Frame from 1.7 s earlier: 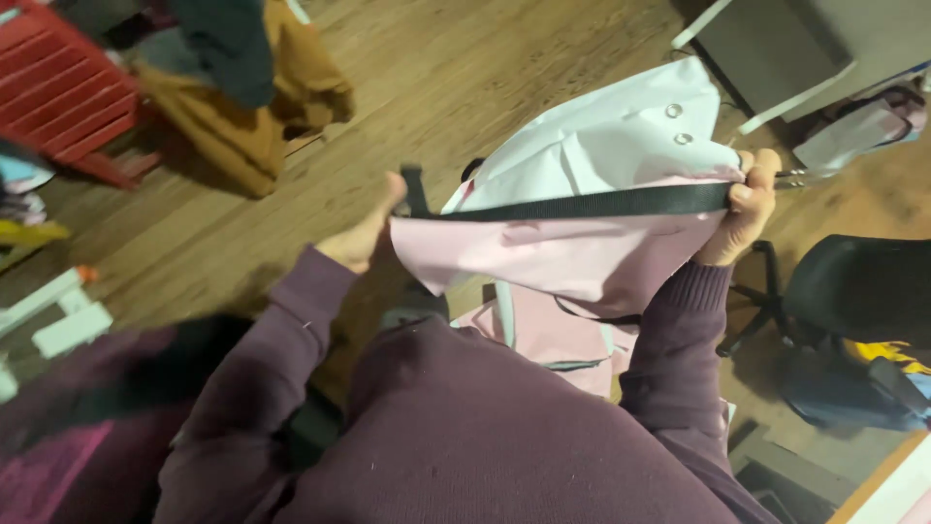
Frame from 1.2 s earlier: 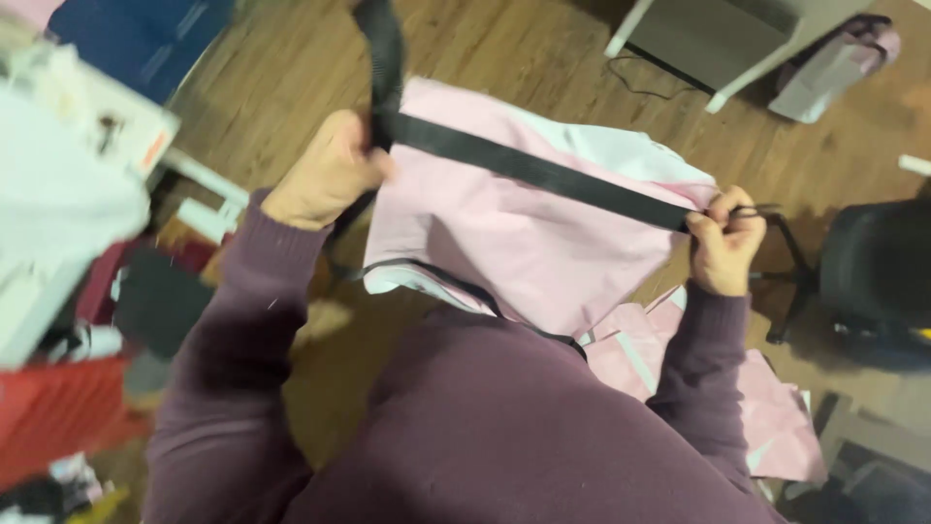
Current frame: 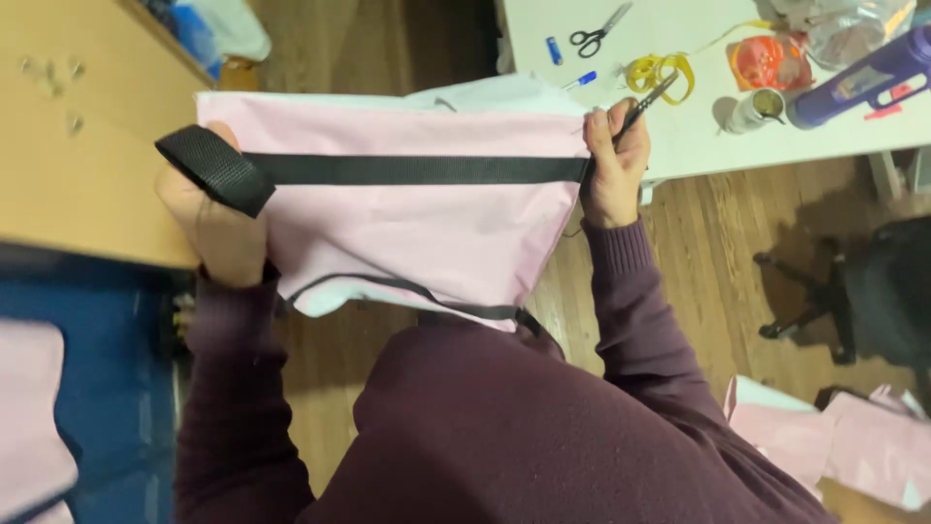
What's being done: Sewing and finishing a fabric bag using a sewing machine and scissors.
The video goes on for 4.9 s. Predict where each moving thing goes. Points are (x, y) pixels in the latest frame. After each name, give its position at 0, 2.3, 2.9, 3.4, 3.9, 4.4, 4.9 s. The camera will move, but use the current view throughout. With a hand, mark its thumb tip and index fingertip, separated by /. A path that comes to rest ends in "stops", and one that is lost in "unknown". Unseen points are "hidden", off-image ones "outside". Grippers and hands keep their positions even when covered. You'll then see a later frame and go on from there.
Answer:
pink and white bag with black straps: (407, 204) outside outside (599, 18) (609, 32) (611, 32) (609, 43)
black thread snips: (640, 109) (573, 3) (637, 79) (674, 124) (662, 144) (666, 160) (688, 122)
right hand: (594, 121)/(613, 135) outside unknown

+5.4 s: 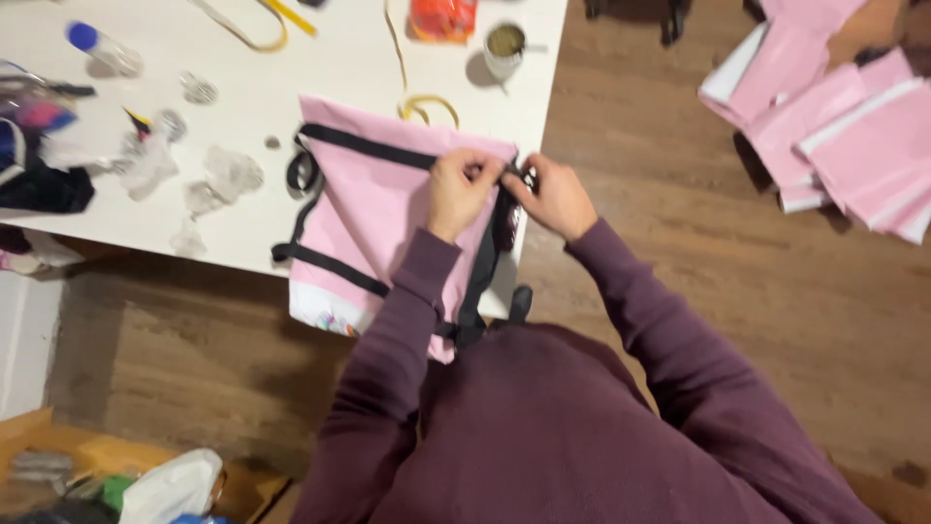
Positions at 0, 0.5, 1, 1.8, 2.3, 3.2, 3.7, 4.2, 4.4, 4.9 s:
black thread snips: (524, 178) (541, 146) (528, 159) (574, 125) (570, 168) (571, 166) (531, 182) (517, 182) (528, 189) (530, 175)
left hand: (496, 162)/(493, 160) (486, 169)/(484, 169) (484, 157)/(484, 161) (409, 138)/(367, 120) (502, 124)/(491, 125) (513, 155)/(499, 156) (496, 158)/(491, 162) (500, 169)/(497, 172) (496, 166)/(494, 171) (499, 173)/(496, 177)
right hand: (505, 179)/(527, 180) (541, 157)/(557, 161) (529, 169)/(560, 159) (571, 129)/(586, 138) (575, 171)/(576, 181) (574, 169)/(575, 180) (539, 165)/(521, 197) (524, 173)/(526, 199) (534, 178)/(534, 204) (535, 169)/(536, 193)

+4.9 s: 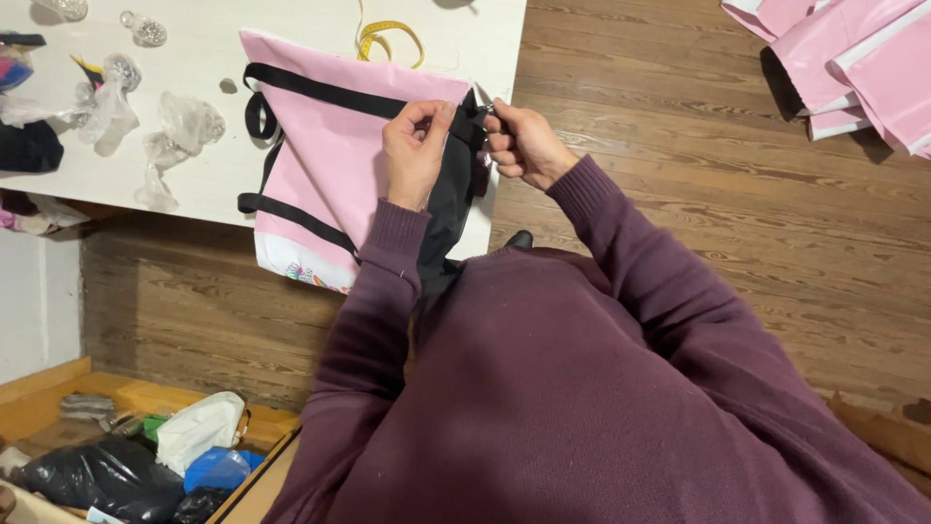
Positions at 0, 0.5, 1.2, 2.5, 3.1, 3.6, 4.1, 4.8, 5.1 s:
pink and white bag with black straps: (349, 163) (346, 160) (373, 168) (373, 168) (388, 162) (402, 165) (385, 160) (358, 181) (359, 179)
black thread snips: (490, 109) (467, 125) (530, 101) (532, 149) (457, 233) (483, 228) (346, 251) (314, 225) (312, 247)
left hand: (450, 108)/(451, 112) (445, 98)/(446, 110) (256, 158)/(260, 137) (235, 291)/(205, 291) (344, 242)/(353, 254) (285, 219)/(262, 222) (241, 228)/(264, 217) (227, 208)/(256, 204) (209, 188)/(232, 186)
right hand: (496, 101)/(497, 129) (481, 119)/(483, 149) (537, 87)/(537, 117) (525, 127)/(520, 150) (435, 244)/(448, 242) (453, 240)/(473, 242) (336, 261)/(326, 241) (284, 223)/(295, 232) (314, 246)/(301, 252)

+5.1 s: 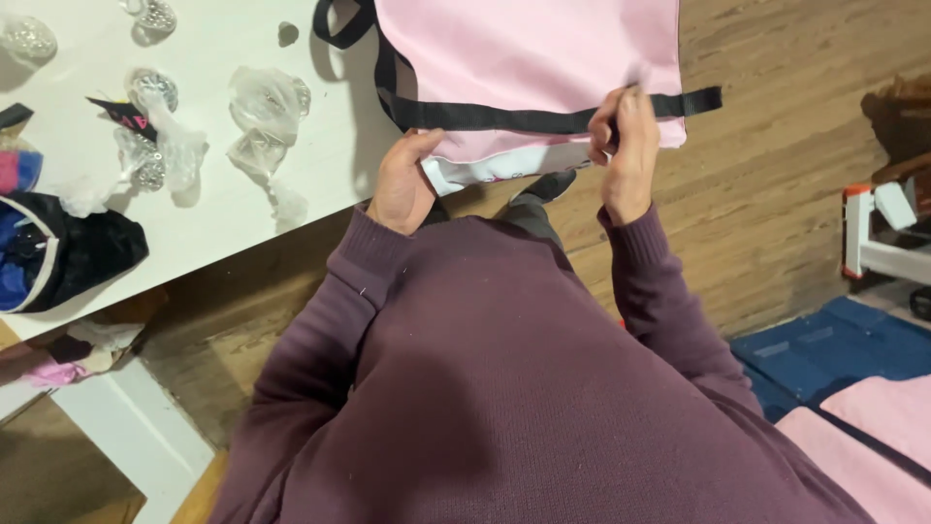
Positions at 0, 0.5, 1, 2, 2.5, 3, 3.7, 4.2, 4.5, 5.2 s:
pink and white bag with black straps: (531, 51) (544, 64) (548, 67) (547, 70) (547, 68) (548, 67) (545, 58) (551, 57) (549, 54) (559, 51)
black thread snips: (626, 105) (538, 159) (547, 161) (594, 139) (546, 163) (558, 184) (647, 180) (556, 163) (568, 154) (517, 92)
left hand: (429, 132)/(442, 119) (488, 139)/(476, 106) (490, 137)/(478, 104) (495, 144)/(486, 113) (498, 142)/(480, 102) (496, 140)/(478, 96) (489, 137)/(476, 101) (477, 124)/(483, 112) (368, 137)/(489, 137) (451, 141)/(459, 179)
right hand: (628, 102)/(610, 121) (537, 176)/(548, 163) (549, 174)/(552, 167) (588, 144)/(577, 147) (546, 177)/(545, 172) (540, 196)/(554, 183) (606, 160)/(609, 158) (541, 141)/(545, 125) (538, 144)/(543, 123) (487, 119)/(489, 131)

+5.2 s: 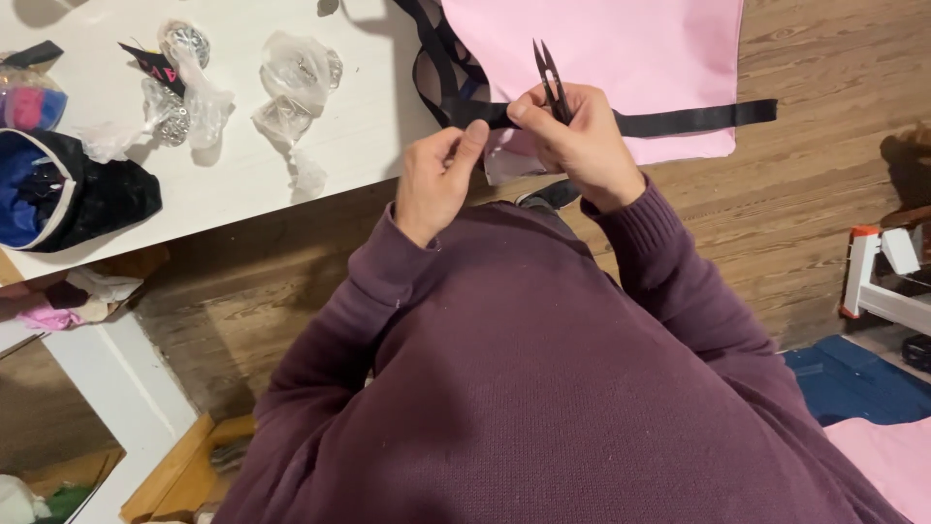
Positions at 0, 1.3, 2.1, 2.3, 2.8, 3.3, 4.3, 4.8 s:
pink and white bag with black straps: (596, 51) (591, 36) (595, 33) (605, 20) (644, 9) (629, 9) outside outside
black thread snips: (551, 84) (536, 73) (537, 35) (510, 52) (482, 71) (471, 55) (499, 54) outside
left hand: (477, 127)/(479, 168) (467, 125)/(458, 113) (458, 99)/(445, 98) (460, 99)/(445, 100) (473, 111)/(468, 115) (409, 130)/(399, 129) (454, 64)/(400, 53) (607, 127)/(603, 123)
right hand: (518, 108)/(518, 121) (516, 99)/(520, 115) (550, 53)/(542, 26) (525, 70)/(513, 38) (499, 68)/(480, 41) (484, 61)/(464, 36) (496, 87)/(503, 85) outside/(534, 4)

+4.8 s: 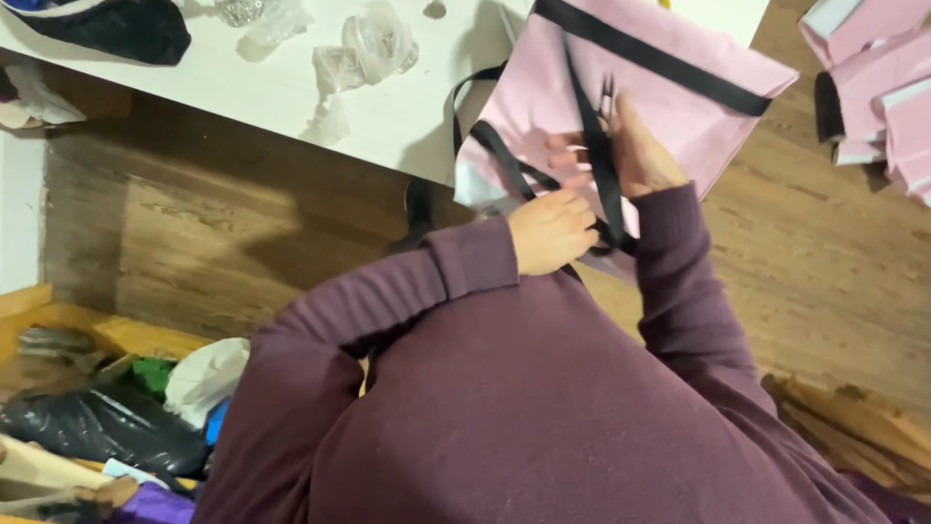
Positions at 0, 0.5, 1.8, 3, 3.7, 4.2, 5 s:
pink and white bag with black straps: (618, 124) (610, 136) (612, 159) (630, 203) (632, 207) (632, 215) (673, 145)
black thread snips: (608, 105) (697, 169) (624, 215) (651, 311) (660, 312) (719, 355) (836, 318)
left hand: (579, 236)/(578, 231) (476, 137)/(472, 129) (508, 143)/(514, 153) (632, 266)/(635, 276) (633, 267)/(634, 277) (642, 271)/(644, 279) (742, 260)/(762, 245)
right hand: (620, 85)/(575, 115) (635, 172)/(677, 174) (643, 210)/(610, 224) (670, 313)/(627, 340) (674, 313)/(631, 339) (676, 312)/(691, 338) (773, 288)/(798, 326)

